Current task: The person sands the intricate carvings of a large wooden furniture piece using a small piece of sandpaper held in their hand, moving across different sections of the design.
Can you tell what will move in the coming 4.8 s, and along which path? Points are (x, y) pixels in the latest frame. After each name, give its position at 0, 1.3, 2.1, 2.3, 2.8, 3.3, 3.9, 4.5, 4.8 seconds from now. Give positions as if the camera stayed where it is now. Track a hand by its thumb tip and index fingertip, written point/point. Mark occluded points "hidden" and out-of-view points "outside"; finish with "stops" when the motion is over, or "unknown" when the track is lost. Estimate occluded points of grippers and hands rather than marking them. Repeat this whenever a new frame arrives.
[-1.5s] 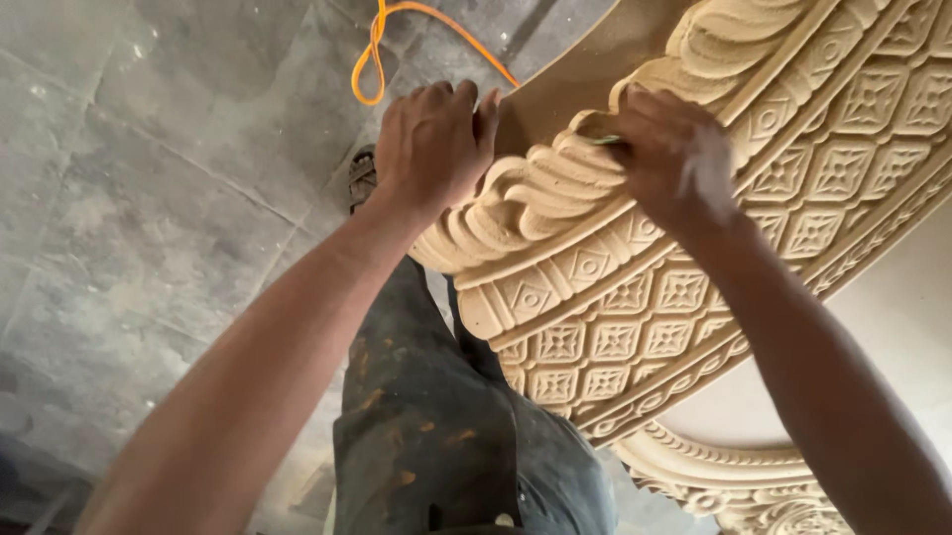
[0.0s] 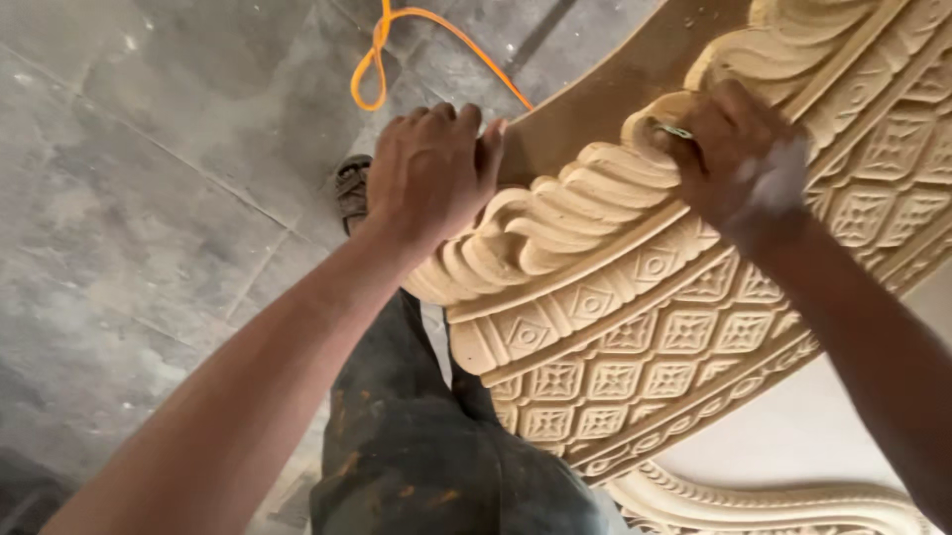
small folded piece of sandpaper: (672, 132) (675, 85) outside outside outside outside outside outside outside
left hand: (508, 123)/(475, 145) (501, 117)/(460, 139) (506, 109)/(470, 130) (499, 116)/(466, 136) outside outside outside outside outside
right hand: (685, 137)/(692, 138) (671, 81)/(699, 99) (868, 48)/(866, 39) outside/(913, 5) outside outside outside outside outside

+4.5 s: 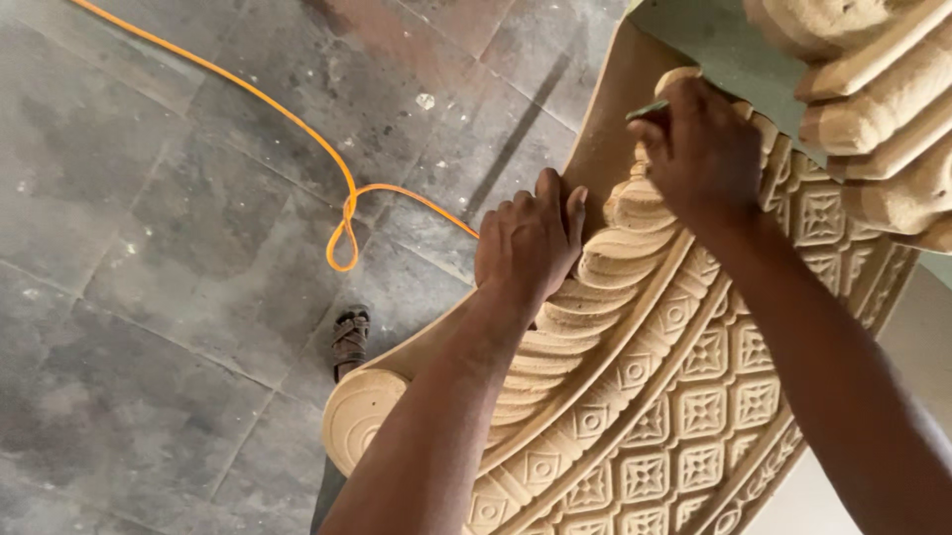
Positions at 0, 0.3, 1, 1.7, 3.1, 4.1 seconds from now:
small folded piece of sandpaper: (649, 111) (662, 106) (635, 185) (610, 259) hidden hidden
left hand: (582, 190)/(550, 197) (582, 185)/(552, 196) (582, 190)/(556, 193) (577, 216)/(569, 157) (492, 371)/(516, 315) (504, 368)/(525, 314)
right hand: (648, 119)/(677, 114) (641, 119)/(668, 92) (642, 169)/(624, 156) (628, 276)/(675, 240) (696, 235)/(730, 222) unknown

